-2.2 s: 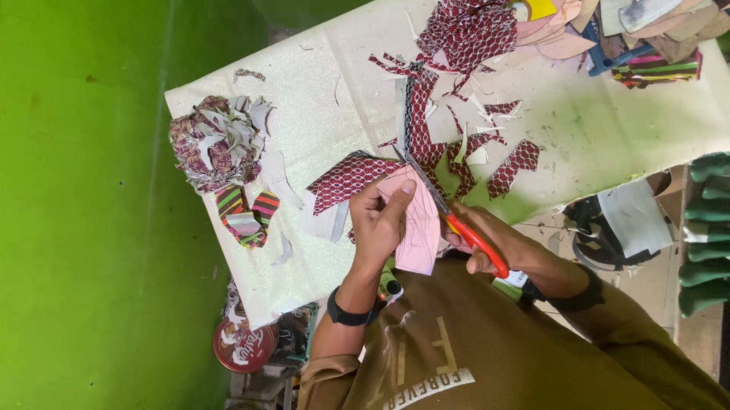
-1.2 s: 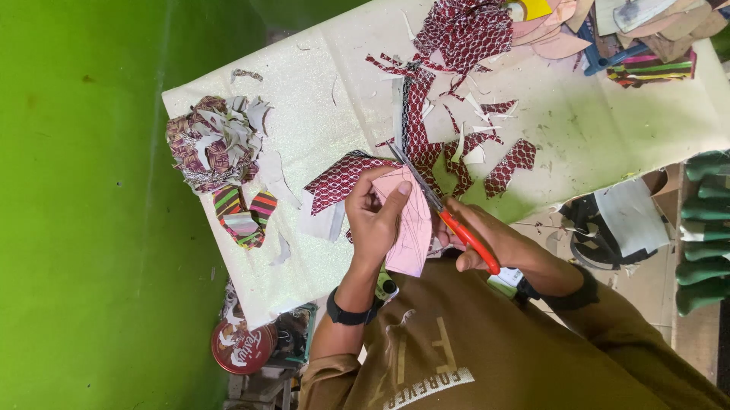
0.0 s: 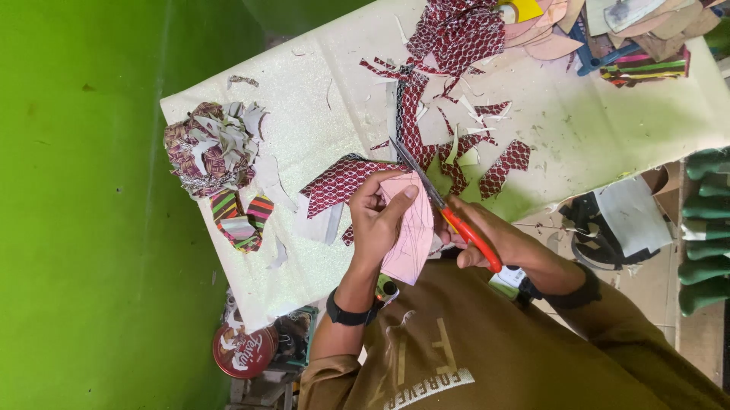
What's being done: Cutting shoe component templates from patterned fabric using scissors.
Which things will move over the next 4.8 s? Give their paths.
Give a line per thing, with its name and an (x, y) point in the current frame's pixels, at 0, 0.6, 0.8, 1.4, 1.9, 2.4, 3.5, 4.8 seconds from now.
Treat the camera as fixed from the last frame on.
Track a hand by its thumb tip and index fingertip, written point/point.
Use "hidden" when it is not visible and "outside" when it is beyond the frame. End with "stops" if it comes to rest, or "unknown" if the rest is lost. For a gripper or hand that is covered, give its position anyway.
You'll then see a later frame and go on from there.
scissors with orange and yellow handles: (444, 208) (495, 205) (519, 205) (565, 199) (588, 186) (598, 183) (575, 141) (455, 170)
pink cardboard template: (408, 228) (422, 234) (430, 233) (500, 215) (517, 209) (528, 204) (525, 217) (398, 182)
left hand: (412, 190)/(408, 176) (441, 202)/(434, 190) (455, 203)/(446, 194) (528, 189)/(516, 187) (545, 180)/(531, 182) (554, 176)/(525, 186) (554, 198)/(548, 184) (371, 173)/(374, 160)
right hand: (465, 268)/(448, 230) (509, 258)/(479, 206) (544, 260)/(503, 210) (588, 190)/(551, 215) (653, 230)/(573, 200) (655, 224)/(598, 204) (553, 182)/(556, 170) (436, 205)/(438, 181)

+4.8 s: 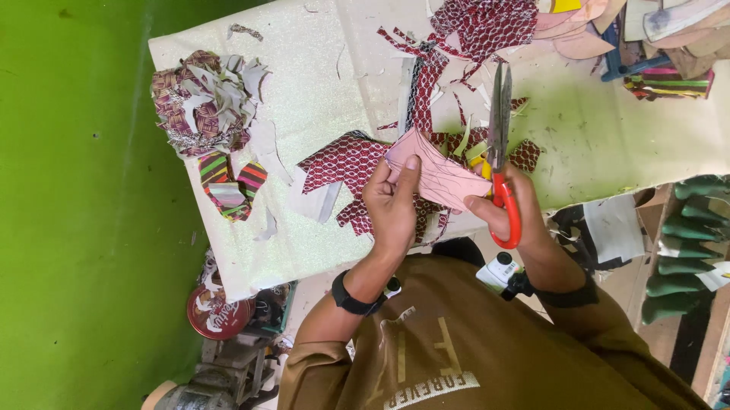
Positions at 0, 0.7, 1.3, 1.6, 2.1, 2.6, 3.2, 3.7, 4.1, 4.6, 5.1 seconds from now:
scissors with orange and yellow handles: (497, 167) (480, 178) (487, 183) (499, 169) (498, 161) (505, 158) (505, 140) (501, 201) (492, 205) (481, 202) (474, 202)
pink cardboard template: (437, 173) (420, 179) (426, 179) (430, 175) (443, 172) (445, 172) (436, 170) (406, 140) (409, 146) (408, 150) (405, 153)
left hand: (413, 161)/(417, 147) (392, 165)/(401, 145) (399, 164)/(407, 144) (410, 158)/(419, 137) (433, 154)/(436, 134) (472, 198)/(472, 187) (472, 188)/(464, 167) (455, 147)/(435, 121) (457, 150)/(439, 129) (455, 150)/(440, 136) (450, 152)/(437, 140)
right hand: (470, 202)/(476, 176) (453, 208)/(457, 181) (456, 212)/(457, 184) (466, 200)/(474, 184) (468, 197)/(483, 178) (483, 197)/(495, 177) (485, 175)/(494, 163) (510, 251)/(468, 198) (485, 253)/(464, 200) (477, 249)/(458, 205) (470, 244)/(458, 212)

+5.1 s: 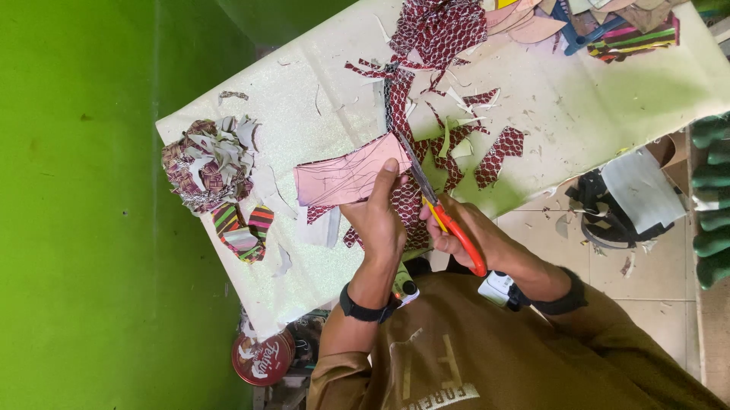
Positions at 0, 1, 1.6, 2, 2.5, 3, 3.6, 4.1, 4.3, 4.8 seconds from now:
scissors with orange and yellow handles: (435, 204) (441, 206) (443, 210) (442, 211) (446, 211) (449, 207) (459, 212) (446, 213) stops
pink cardboard template: (351, 173) (354, 177) (358, 183) (357, 184) (363, 188) (367, 187) (355, 187) (357, 189) (359, 190) (364, 190)
left hand: (390, 163)/(379, 155) (394, 164)/(379, 154) (400, 169)/(385, 157) (400, 174)/(378, 158) (406, 180)/(383, 164) (411, 180)/(388, 162) (397, 190)/(378, 167) (399, 188)/(381, 171) (402, 188)/(383, 174) (407, 186)/(387, 171)
right hand: (435, 244)/(425, 216) (452, 262)/(432, 218) (456, 264)/(436, 224) (454, 269)/(434, 222) (457, 269)/(435, 222) (458, 267)/(440, 219) (489, 275)/(440, 218) (463, 275)/(430, 217) (452, 274)/(429, 215) (458, 269)/(428, 218)

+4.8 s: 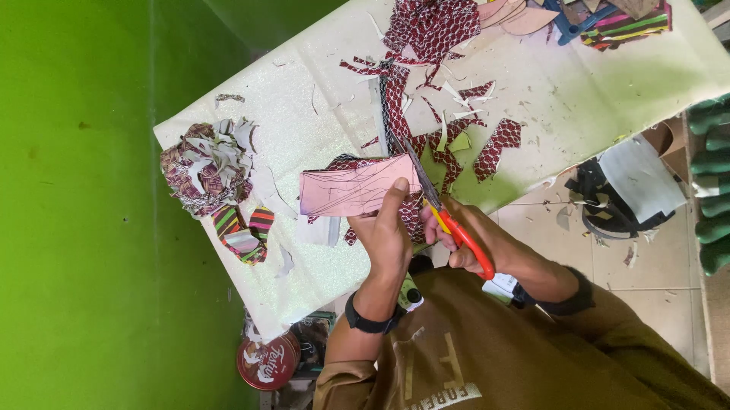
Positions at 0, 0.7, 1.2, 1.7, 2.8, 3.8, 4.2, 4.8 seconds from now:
scissors with orange and yellow handles: (439, 208) (438, 208) (445, 203) (466, 183) (560, 134) (620, 138) (625, 138) (606, 143)
pink cardboard template: (358, 189) (360, 189) (367, 187) (388, 171) (463, 109) (511, 86) (516, 87) (503, 94)
left hand: (401, 184)/(381, 169) (402, 184)/(383, 173) (408, 179)/(390, 170) (430, 167)/(416, 160) (513, 108)/(483, 90) (544, 121)/(542, 107) (548, 122)/(542, 112) (537, 128)/(528, 124)
right hand: (455, 266)/(424, 215) (460, 272)/(426, 224) (469, 270)/(438, 222) (488, 249)/(453, 201) (589, 187)/(531, 148) (690, 179)/(586, 167) (697, 175)/(595, 170) (666, 191)/(584, 168)

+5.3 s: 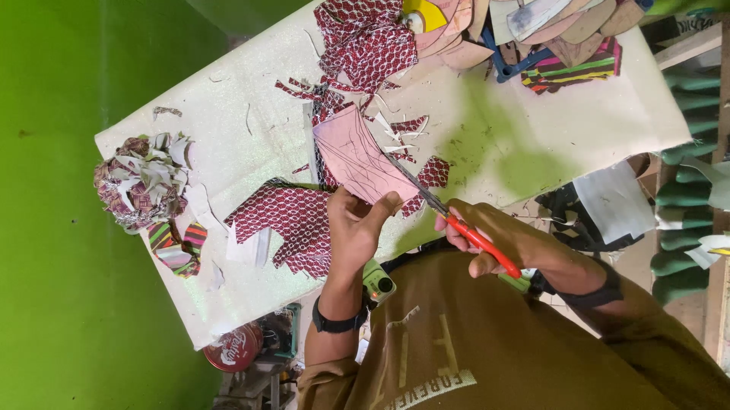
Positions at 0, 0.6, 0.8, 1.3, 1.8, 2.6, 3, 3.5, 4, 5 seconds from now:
scissors with orange and yellow handles: (447, 214) (437, 210) (436, 210) (433, 210) (431, 208) (360, 232) (332, 265) (329, 297) (324, 318) (315, 322)
pink cardboard template: (359, 159) (358, 161) (358, 160) (358, 162) (336, 171) (290, 242) (273, 277) (262, 296) (254, 308) (250, 307)
left hand: (392, 196)/(391, 187) (392, 198)/(389, 188) (391, 197)/(387, 187) (391, 198)/(389, 187) (374, 202)/(370, 191) (317, 255)/(319, 242) (278, 261)/(284, 256) (260, 273)/(267, 273) (255, 284)/(261, 276) (252, 280)/(258, 274)
right hand: (475, 277)/(441, 231) (463, 275)/(432, 227) (457, 276)/(428, 224) (455, 273)/(427, 225) (456, 274)/(420, 225) (336, 265)/(345, 244) (316, 295)/(322, 275) (317, 332)/(325, 297) (318, 372)/(324, 328) (309, 382)/(323, 323)

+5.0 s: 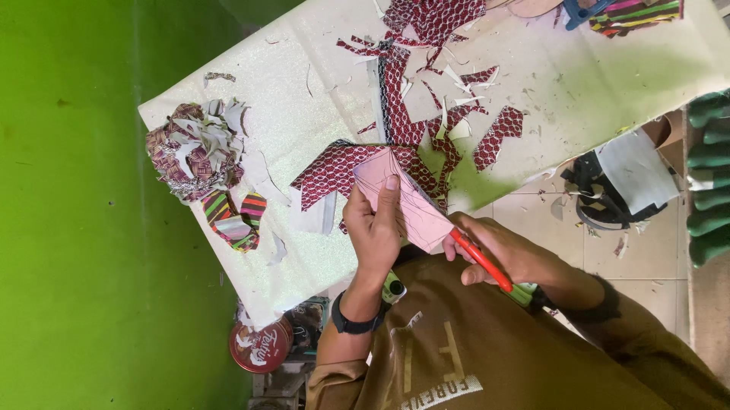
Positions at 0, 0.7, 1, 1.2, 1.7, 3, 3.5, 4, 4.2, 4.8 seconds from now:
scissors with orange and yellow handles: (454, 232) (432, 212) (412, 171) (401, 169) (424, 172) stops
pink cardboard template: (404, 203) (356, 205) (325, 213) (333, 206) (377, 197) (479, 135) stops
curved maroon patterned fabric piece: hidden hidden hidden hidden (360, 175) (601, 61) (616, 43) (628, 62) (639, 51) (647, 50)
left hand: (392, 183)/(394, 180) (345, 187)/(348, 181) (314, 196)/(317, 189) (327, 191)/(327, 185) (388, 185)/(380, 170) (575, 91)/(567, 91) (590, 50)/(578, 50) (578, 59)/(577, 64) (572, 55)/(575, 58) (563, 50)/(564, 54)
right hand: (467, 286)/(450, 242) (438, 262)/(433, 227) (410, 194)/(421, 174) (409, 185)/(415, 167) (415, 166)/(412, 158) (646, 41)/(643, 37) (660, 37)/(656, 37) (677, 43)/(673, 42) (692, 33)/(691, 30) (695, 35)/(691, 35)

